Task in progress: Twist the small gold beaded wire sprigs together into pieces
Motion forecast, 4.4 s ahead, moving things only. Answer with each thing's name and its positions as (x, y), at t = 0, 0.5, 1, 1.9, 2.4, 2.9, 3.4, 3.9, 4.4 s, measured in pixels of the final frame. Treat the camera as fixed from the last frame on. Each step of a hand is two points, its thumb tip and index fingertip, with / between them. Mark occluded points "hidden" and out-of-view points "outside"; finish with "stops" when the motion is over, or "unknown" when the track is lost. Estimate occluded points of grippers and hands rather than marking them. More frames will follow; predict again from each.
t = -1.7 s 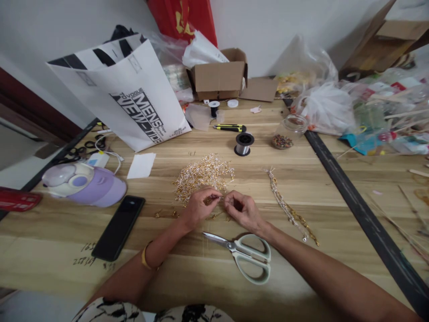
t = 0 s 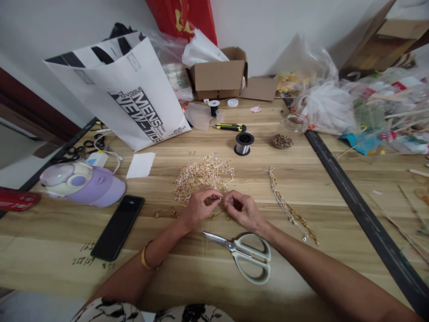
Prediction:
right hand: (225, 206)/(226, 208) (226, 206)/(226, 207) (224, 204)/(225, 206) (224, 200)/(225, 202) (225, 199)/(225, 201) (231, 190)/(233, 195) (230, 193)/(231, 197) (229, 194)/(230, 199) (228, 197)/(227, 200)

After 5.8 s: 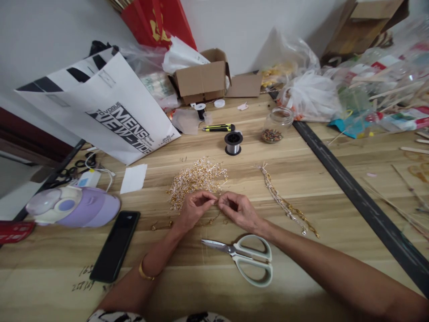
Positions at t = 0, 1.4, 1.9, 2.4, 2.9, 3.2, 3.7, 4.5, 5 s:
left hand: (217, 202)/(217, 201) (217, 202)/(216, 201) (218, 202)/(217, 202) (216, 202)/(216, 202) (218, 204)/(217, 202) (213, 199)/(215, 199) (219, 205)/(222, 204) (223, 204)/(224, 207) (216, 199)/(217, 199)
right hand: (219, 206)/(221, 209) (219, 207)/(221, 210) (219, 207)/(221, 209) (219, 206)/(221, 209) (220, 204)/(220, 206) (222, 198)/(224, 200) (223, 196)/(223, 194) (222, 198)/(224, 201) (220, 200)/(220, 199)

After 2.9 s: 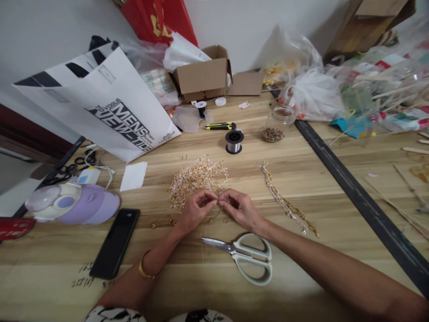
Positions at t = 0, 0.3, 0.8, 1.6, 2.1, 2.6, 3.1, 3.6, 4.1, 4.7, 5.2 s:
left hand: (218, 202)/(217, 200) (213, 198)/(215, 197) (219, 204)/(222, 203) (223, 203)/(224, 206) (216, 197)/(217, 197) stops
right hand: (220, 202)/(220, 205) (222, 196)/(225, 199) (223, 194)/(223, 193) (222, 197)/(224, 200) (220, 199)/(220, 198) (221, 199)/(221, 202) stops

